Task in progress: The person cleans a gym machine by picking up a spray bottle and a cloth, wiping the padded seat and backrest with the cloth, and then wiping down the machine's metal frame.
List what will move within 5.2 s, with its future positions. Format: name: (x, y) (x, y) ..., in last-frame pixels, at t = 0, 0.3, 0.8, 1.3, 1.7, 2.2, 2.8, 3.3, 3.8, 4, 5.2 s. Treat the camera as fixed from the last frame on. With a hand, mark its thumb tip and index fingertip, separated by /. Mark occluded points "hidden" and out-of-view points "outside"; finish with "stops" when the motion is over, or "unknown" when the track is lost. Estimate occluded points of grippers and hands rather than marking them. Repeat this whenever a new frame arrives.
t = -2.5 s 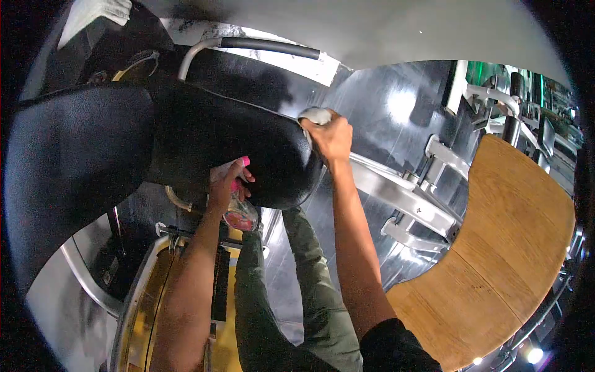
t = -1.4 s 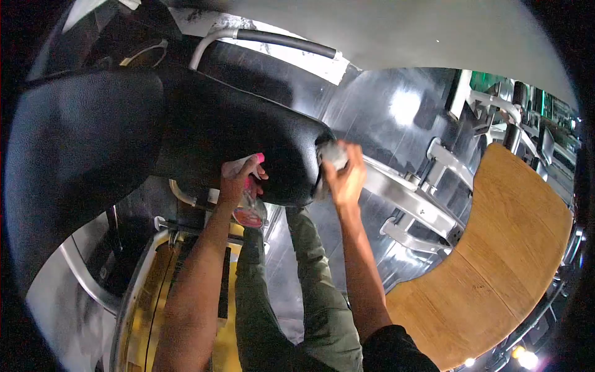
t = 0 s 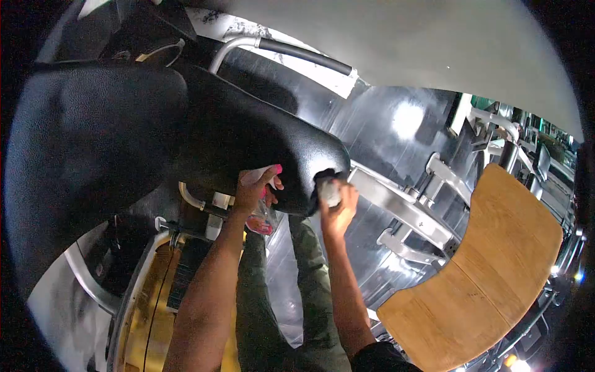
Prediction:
clear spray bottle with pink nozzle: (262, 205) (262, 204) (265, 205) (295, 142) (289, 113) (275, 110) (233, 115) (230, 114) stops
gray cleaning cloth: (328, 192) (328, 191) (312, 202) (362, 165) (364, 157) (359, 145) (330, 56) (327, 47) (300, 48) (355, 64) (334, 81)
left hand: (275, 168)/(280, 174) (273, 168)/(279, 175) (273, 167)/(279, 171) (298, 91)/(298, 103) (304, 59)/(297, 75) (284, 55)/(284, 69) (248, 66)/(250, 84) (245, 64)/(247, 85) (242, 66)/(248, 85) (242, 67)/(247, 88) (239, 66)/(243, 90)
right hand: (326, 196)/(335, 183) (331, 195)/(333, 181) (314, 208)/(314, 191) (358, 167)/(367, 153) (358, 160)/(370, 148) (353, 146)/(365, 134) (323, 60)/(335, 52) (315, 46)/(328, 49) (297, 58)/(307, 46) (344, 63)/(357, 61) (350, 80)/(347, 76)

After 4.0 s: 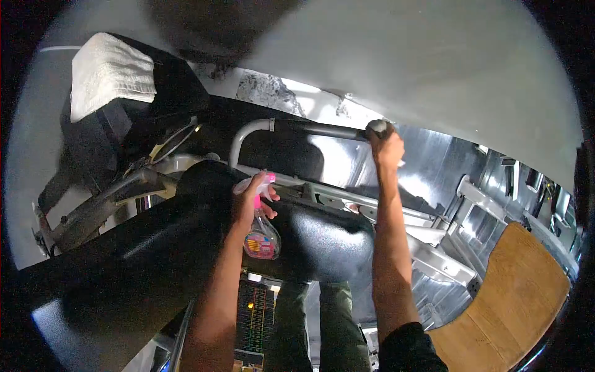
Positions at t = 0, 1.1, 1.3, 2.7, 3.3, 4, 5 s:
gray cleaning cloth: (377, 129) (358, 149) (339, 145) (323, 147) (242, 128) (242, 156) (313, 147)
right hand: (366, 130)/(380, 124) (374, 146)/(370, 140) (357, 142)/(347, 132) (325, 140)/(339, 142) (253, 136)/(244, 118) (251, 156)/(233, 148) (308, 148)/(314, 129)

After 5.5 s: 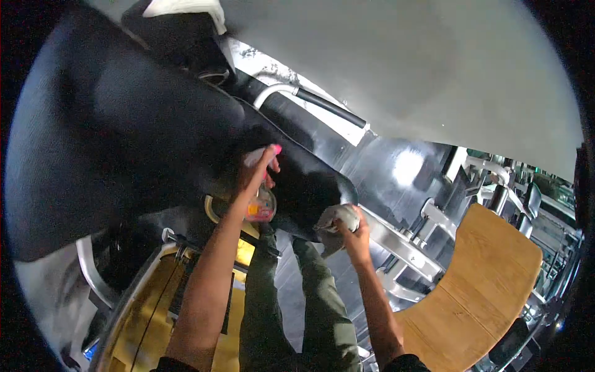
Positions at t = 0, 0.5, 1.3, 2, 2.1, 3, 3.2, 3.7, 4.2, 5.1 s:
clear spray bottle with pink nozzle: (261, 191) (240, 286) (242, 279) (238, 272) (237, 273) (242, 271) (242, 272) (243, 272) (239, 276) (245, 274)
gray cleaning cloth: (336, 222) (307, 260) (284, 274) (247, 248) (234, 235) (242, 232) (277, 250) (235, 236) (227, 235) (253, 230)
left hand: (275, 149)/(279, 159) (243, 261)/(242, 261) (240, 260)/(236, 257) (232, 255)/(233, 251) (232, 255)/(232, 251) (236, 252)/(237, 246) (237, 253)/(239, 248) (237, 252)/(239, 247) (234, 256)/(236, 254) (241, 254)/(243, 249)
right hand: (337, 221)/(342, 208) (303, 265)/(306, 248) (282, 277)/(285, 266) (245, 249)/(244, 238) (235, 237)/(232, 227) (236, 232)/(239, 221) (272, 247)/(276, 236) (240, 236)/(232, 231) (229, 235)/(225, 233) (243, 223)/(244, 218)

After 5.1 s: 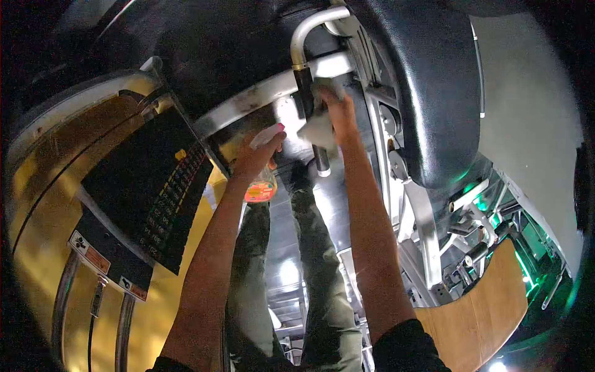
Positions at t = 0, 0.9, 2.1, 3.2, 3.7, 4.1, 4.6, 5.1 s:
clear spray bottle with pink nozzle: (261, 172) (269, 160) (252, 103) (249, 114) (249, 116) (244, 112) (236, 110) (217, 136)
gray cleaning cloth: (321, 113) (323, 101) (290, 52) (323, 40) (315, 50) (303, 3) (275, 56) (278, 72)
left hand: (283, 134)/(283, 131) (287, 126)/(284, 121) (270, 59)/(267, 60) (269, 72)/(268, 72) (269, 77)/(270, 77) (264, 69)/(263, 71) (249, 61)/(253, 64) (227, 75)/(231, 77)
right hand: (317, 94)/(318, 88) (314, 95)/(325, 89) (294, 59)/(288, 39) (326, 31)/(332, 27) (305, 49)/(316, 40) (306, 6)/(310, 0) (280, 57)/(283, 53) (284, 74)/(276, 66)

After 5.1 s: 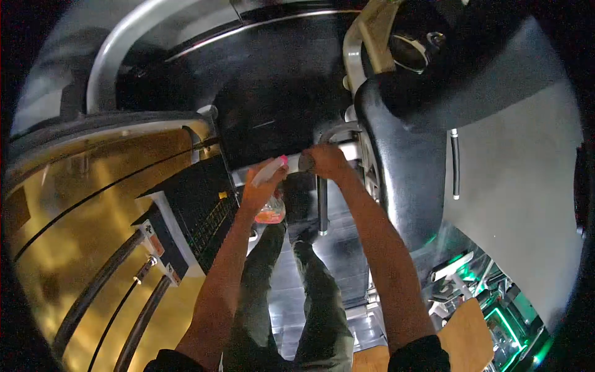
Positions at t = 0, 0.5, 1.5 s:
clear spray bottle with pink nozzle: (271, 198) (293, 323) hidden
gray cleaning cloth: (307, 162) (402, 291) hidden
left hand: (285, 168)/(285, 167) (322, 292)/(322, 279) unknown
right hand: (310, 164)/(306, 157) (420, 288)/(418, 263) unknown

